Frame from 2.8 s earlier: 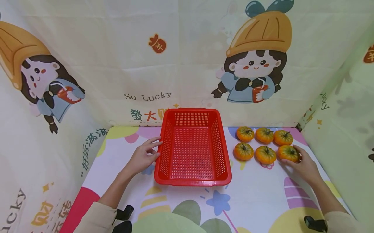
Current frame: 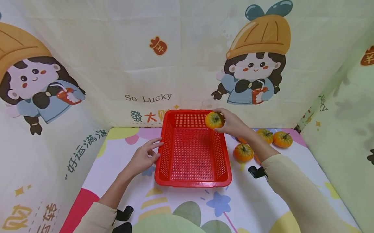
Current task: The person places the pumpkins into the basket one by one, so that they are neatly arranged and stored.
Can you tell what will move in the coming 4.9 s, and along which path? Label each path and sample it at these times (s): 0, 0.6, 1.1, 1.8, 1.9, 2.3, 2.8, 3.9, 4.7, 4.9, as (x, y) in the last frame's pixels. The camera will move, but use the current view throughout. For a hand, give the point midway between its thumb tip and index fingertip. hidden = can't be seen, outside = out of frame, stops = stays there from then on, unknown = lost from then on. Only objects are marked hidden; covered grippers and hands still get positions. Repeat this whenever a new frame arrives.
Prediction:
small orange pumpkin: (214, 120) (197, 118) (188, 123) (183, 130) stops
right hand: (213, 121) (196, 119) (187, 123) (182, 130) (181, 130) (181, 130) (181, 131) (195, 122) (232, 132) (242, 137)

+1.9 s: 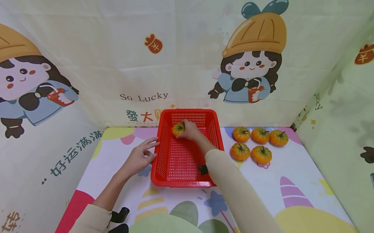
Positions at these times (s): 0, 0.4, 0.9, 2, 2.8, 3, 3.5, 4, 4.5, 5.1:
right hand: (178, 130) (178, 130) (178, 130) (191, 122) (229, 131) (239, 136) (260, 147) (262, 154) (261, 154) (263, 150)

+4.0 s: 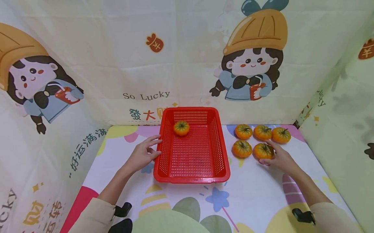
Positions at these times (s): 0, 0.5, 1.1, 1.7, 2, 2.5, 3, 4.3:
small orange pumpkin: (263, 152) (263, 152) (266, 147) (251, 132) (239, 125) (220, 117) (208, 113) (197, 124)
right hand: (264, 151) (263, 152) (265, 147) (251, 132) (239, 125) (220, 117) (207, 112) (196, 123)

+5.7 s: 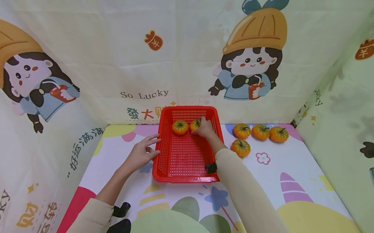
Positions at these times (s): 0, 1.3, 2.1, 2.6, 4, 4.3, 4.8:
small orange pumpkin: (240, 148) (240, 148) (240, 148) (240, 149) (237, 135) (233, 128) (217, 122)
right hand: (196, 125) (216, 117) (239, 143) (239, 147) (236, 135) (231, 128) (214, 122)

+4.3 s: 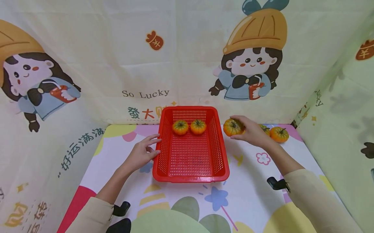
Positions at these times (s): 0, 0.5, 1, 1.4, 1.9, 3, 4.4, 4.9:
small orange pumpkin: (233, 127) (217, 121) (198, 123) (189, 128) (182, 135) (179, 143) stops
right hand: (231, 127) (214, 121) (195, 124) (187, 130) (179, 137) (175, 144) (185, 132) (211, 125)

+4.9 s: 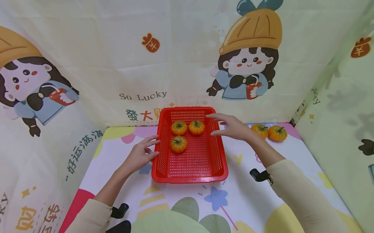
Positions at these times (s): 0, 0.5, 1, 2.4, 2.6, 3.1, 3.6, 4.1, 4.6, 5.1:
small orange pumpkin: (277, 133) (277, 133) (277, 133) (277, 133) (279, 133) (283, 130) (273, 124) (253, 123) (231, 127) (211, 131)
right hand: (208, 126) (246, 121) (278, 122) (281, 132) (281, 132) (287, 129) (276, 123) (254, 122) (232, 126) (210, 131)

